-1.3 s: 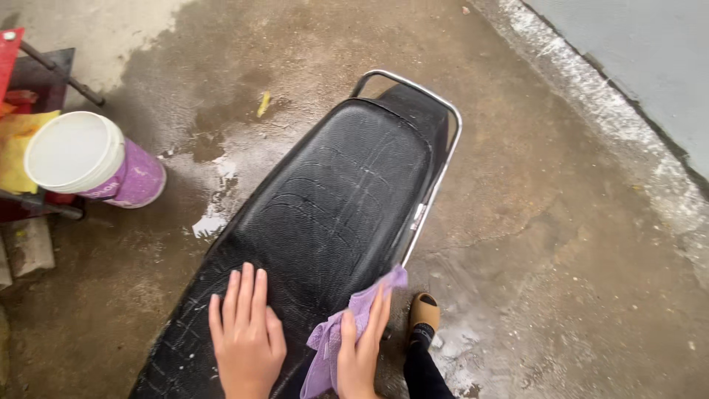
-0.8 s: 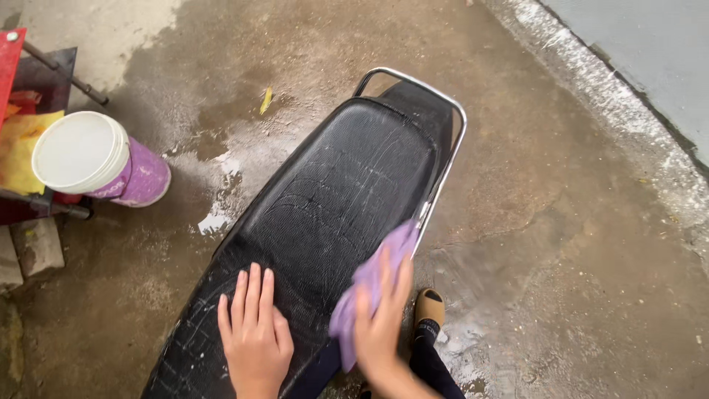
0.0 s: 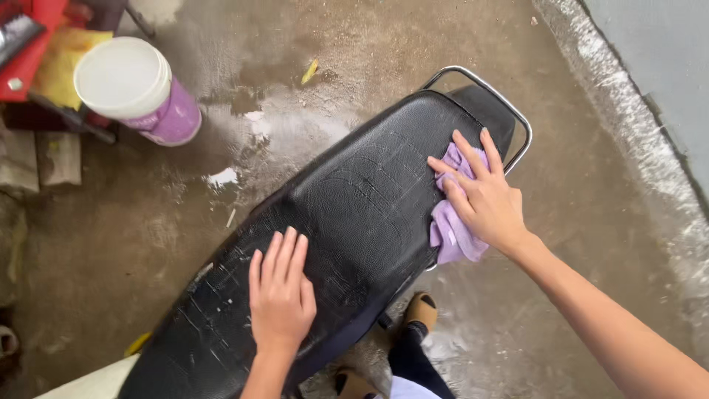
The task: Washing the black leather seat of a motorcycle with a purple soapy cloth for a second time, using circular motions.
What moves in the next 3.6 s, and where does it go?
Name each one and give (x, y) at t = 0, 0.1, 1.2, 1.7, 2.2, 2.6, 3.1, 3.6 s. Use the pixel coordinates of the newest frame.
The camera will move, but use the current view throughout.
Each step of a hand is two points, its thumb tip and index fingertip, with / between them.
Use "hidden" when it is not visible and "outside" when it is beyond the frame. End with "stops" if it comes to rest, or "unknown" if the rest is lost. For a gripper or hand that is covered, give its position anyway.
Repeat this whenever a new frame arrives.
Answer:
purple cloth: (458, 205) (454, 209) (340, 188) (393, 140) (442, 173) (397, 209) (302, 226) (348, 172)
left hand: (300, 278)/(304, 241) (300, 281)/(302, 243) (288, 281)/(288, 246) (287, 281)/(288, 245) (288, 278)/(290, 245) (288, 282)/(290, 247) (268, 280)/(251, 249) (270, 276)/(252, 242)
right hand: (445, 188)/(427, 168) (450, 180)/(434, 161) (313, 182)/(315, 161) (364, 138)/(385, 116) (419, 174)/(448, 157) (372, 238)/(365, 212) (282, 256)/(282, 226) (329, 180)/(328, 151)

